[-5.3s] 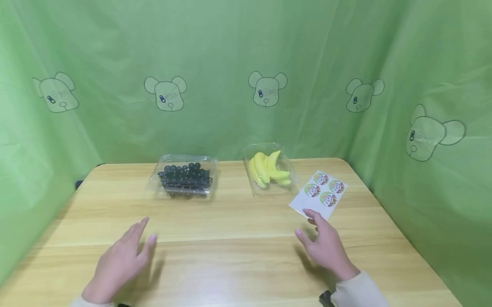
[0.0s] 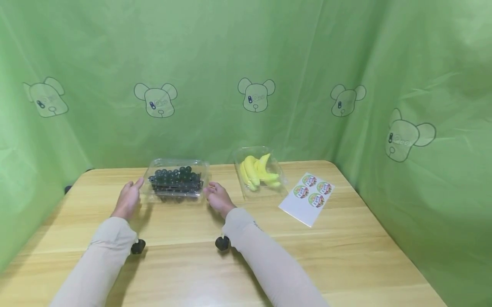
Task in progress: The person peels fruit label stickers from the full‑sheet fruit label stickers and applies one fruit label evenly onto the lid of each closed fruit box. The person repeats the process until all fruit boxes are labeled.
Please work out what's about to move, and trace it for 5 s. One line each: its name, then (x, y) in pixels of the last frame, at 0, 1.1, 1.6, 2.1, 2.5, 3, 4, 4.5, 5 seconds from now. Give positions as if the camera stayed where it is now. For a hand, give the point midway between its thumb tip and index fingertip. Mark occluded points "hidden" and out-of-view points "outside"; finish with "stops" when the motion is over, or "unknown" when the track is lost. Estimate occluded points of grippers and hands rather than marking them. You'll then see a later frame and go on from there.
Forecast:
clear plastic box of dark grapes: (175, 180) (175, 180) (176, 180) (176, 181) (177, 181) (178, 181) (183, 181) (187, 182) (190, 183)
left hand: (150, 177) (159, 177) (159, 176) (157, 176) (160, 175) (154, 175) (158, 177) (161, 177) (163, 179)
right hand: (220, 185) (215, 187) (215, 187) (216, 187) (217, 187) (218, 188) (222, 186) (226, 185) (230, 186)

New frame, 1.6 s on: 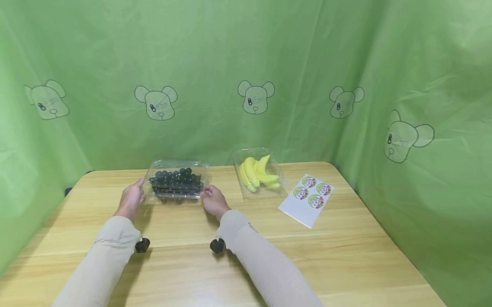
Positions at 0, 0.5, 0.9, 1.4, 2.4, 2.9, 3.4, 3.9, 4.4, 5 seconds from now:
clear plastic box of dark grapes: (176, 182) (176, 182) (177, 182) (178, 182) (183, 182) (187, 183) (190, 184) (191, 184) stops
left hand: (160, 178) (158, 177) (160, 177) (155, 177) (158, 178) (161, 179) (164, 180) (165, 181) (165, 183) (169, 184)
right hand: (215, 188) (216, 188) (217, 188) (218, 189) (222, 188) (226, 187) (230, 188) (233, 187) (235, 187) (239, 188)

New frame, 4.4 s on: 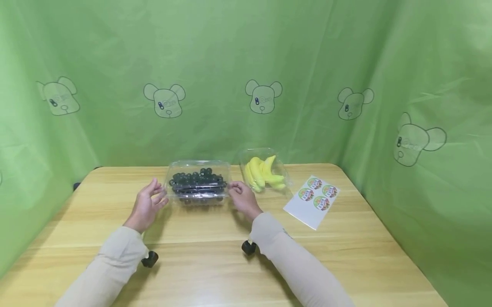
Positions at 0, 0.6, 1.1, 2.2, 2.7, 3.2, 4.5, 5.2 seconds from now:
clear plastic box of dark grapes: (198, 183) (200, 184) (203, 186) (209, 191) (210, 194) (212, 197) (216, 206) (218, 210)
left hand: (172, 181) (175, 182) (178, 184) (185, 192) (186, 195) (188, 198) (194, 210) (195, 214)
right hand: (241, 186) (244, 187) (247, 188) (256, 194) (256, 197) (258, 201) (263, 211) (266, 216)

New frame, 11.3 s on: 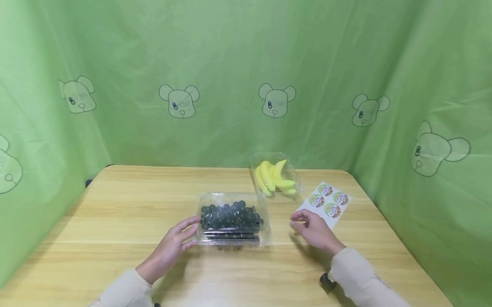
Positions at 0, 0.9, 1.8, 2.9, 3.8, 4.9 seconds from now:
right hand: (302, 219) (314, 214) (326, 213) (332, 215) (333, 220) (328, 225)

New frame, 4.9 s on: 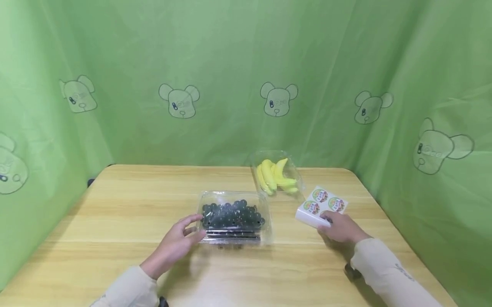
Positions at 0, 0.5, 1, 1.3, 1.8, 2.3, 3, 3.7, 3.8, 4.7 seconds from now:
left hand: (217, 223) (217, 221) (218, 221) (217, 221) (217, 221) (218, 222) (219, 222) (231, 213) (235, 213) (260, 208)

